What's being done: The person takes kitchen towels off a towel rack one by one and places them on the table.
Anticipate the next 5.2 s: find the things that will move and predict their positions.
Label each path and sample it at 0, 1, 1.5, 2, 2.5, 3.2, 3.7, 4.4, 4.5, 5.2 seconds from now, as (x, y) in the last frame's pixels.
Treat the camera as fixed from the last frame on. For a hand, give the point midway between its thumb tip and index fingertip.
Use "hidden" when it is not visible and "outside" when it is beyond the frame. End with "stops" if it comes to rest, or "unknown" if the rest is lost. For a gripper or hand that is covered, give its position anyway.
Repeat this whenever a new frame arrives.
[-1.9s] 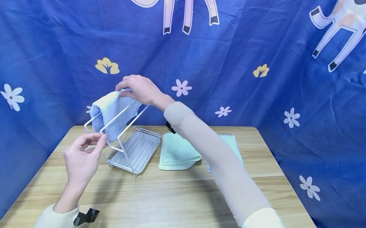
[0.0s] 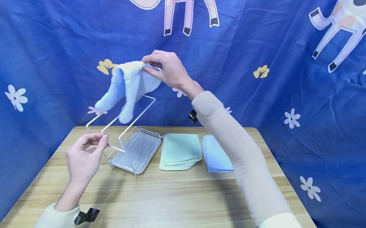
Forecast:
light blue fluffy towel: (130, 85) (161, 83) (173, 95) (185, 114) (187, 130) (189, 151) (189, 160) (187, 180) (186, 183) (185, 203)
right hand: (132, 65) (160, 61) (170, 74) (184, 96) (187, 114) (187, 136) (187, 146) (184, 165) (183, 168) (179, 188)

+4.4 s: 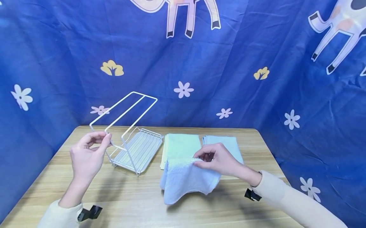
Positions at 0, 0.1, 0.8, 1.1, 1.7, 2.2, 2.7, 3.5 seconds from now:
light blue fluffy towel: (188, 178) (187, 181) (185, 200) (185, 200) (183, 197) (183, 197) (182, 200) (182, 199)
right hand: (185, 163) (184, 166) (180, 185) (178, 183) (174, 174) (172, 174) (171, 178) (170, 176)

